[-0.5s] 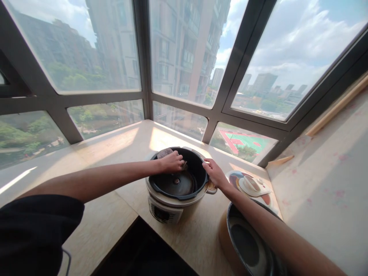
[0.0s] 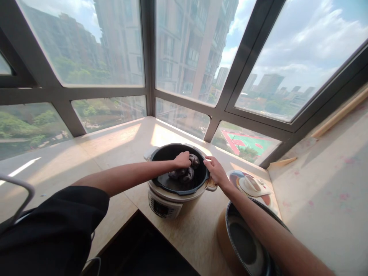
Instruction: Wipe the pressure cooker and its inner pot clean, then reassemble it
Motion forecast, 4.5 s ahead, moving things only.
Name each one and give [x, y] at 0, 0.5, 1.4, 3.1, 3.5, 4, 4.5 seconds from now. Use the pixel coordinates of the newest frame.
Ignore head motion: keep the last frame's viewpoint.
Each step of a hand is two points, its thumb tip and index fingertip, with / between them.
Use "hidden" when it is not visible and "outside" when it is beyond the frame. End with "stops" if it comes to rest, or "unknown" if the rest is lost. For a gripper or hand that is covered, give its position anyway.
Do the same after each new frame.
grey-brown cleaning cloth: [185, 170] [199, 178] [178, 166] [194, 163] [177, 155] [173, 181] [205, 172]
left hand: [189, 163]/[190, 159] [193, 184]/[201, 178] [174, 162]/[177, 167] [192, 153]/[191, 151] [178, 151]/[181, 146] [176, 176]/[183, 178] [199, 173]/[207, 167]
right hand: [204, 160]/[204, 158] [211, 155]/[205, 160] [205, 158]/[205, 162] [209, 155]/[206, 165] stops

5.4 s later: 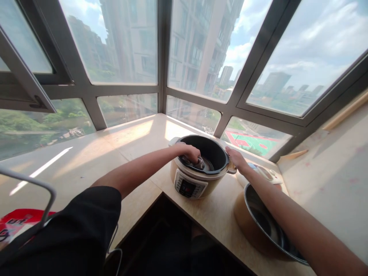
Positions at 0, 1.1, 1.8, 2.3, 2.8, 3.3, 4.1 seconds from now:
grey-brown cleaning cloth: [195, 163] hidden [185, 180] [205, 197] [225, 218] [274, 275] outside
right hand: [226, 146]/[225, 155] [226, 148]/[228, 156] [228, 149]/[230, 155] [235, 152]/[234, 158] [336, 236]/[342, 227] outside/[282, 259] outside

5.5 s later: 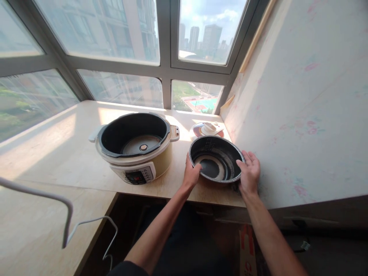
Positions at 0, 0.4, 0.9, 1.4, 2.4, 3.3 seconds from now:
dark metal inner pot: [216, 161] [233, 151] [173, 97] [123, 112] [147, 131] [146, 140]
left hand: [201, 166]/[195, 148] [209, 160]/[195, 130] [88, 102]/[85, 51] [27, 119]/[38, 88] unknown
right hand: [237, 159]/[247, 152] [263, 153]/[285, 139] [204, 84]/[224, 54] [140, 91]/[148, 72] [158, 122]/[160, 104] [161, 131]/[161, 113]

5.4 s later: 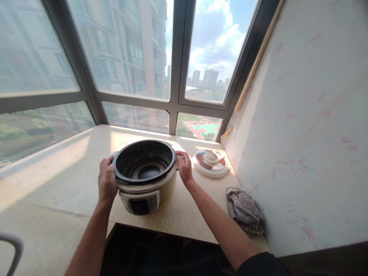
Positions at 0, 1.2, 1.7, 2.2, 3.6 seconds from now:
gold and white pressure cooker body: [146, 181] hidden [142, 177] [147, 181] [140, 190]
white and maroon cooker lid: [211, 163] [208, 162] [208, 163] [207, 153] [142, 159]
right hand: [179, 156]/[176, 153] [206, 155]/[209, 151] [205, 154]/[210, 151] [205, 140]/[210, 141] [132, 140]/[146, 136]

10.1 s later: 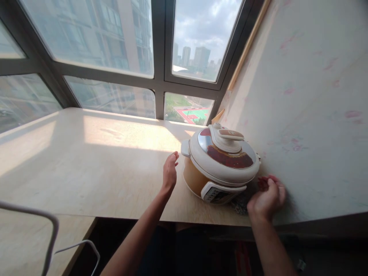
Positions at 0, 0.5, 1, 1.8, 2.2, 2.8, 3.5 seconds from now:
left hand: [173, 155]/[178, 153] [148, 185]/[154, 182] stops
right hand: [266, 179]/[266, 176] [169, 184]/[166, 184] [165, 173]/[164, 173] [161, 179]/[157, 179] stops

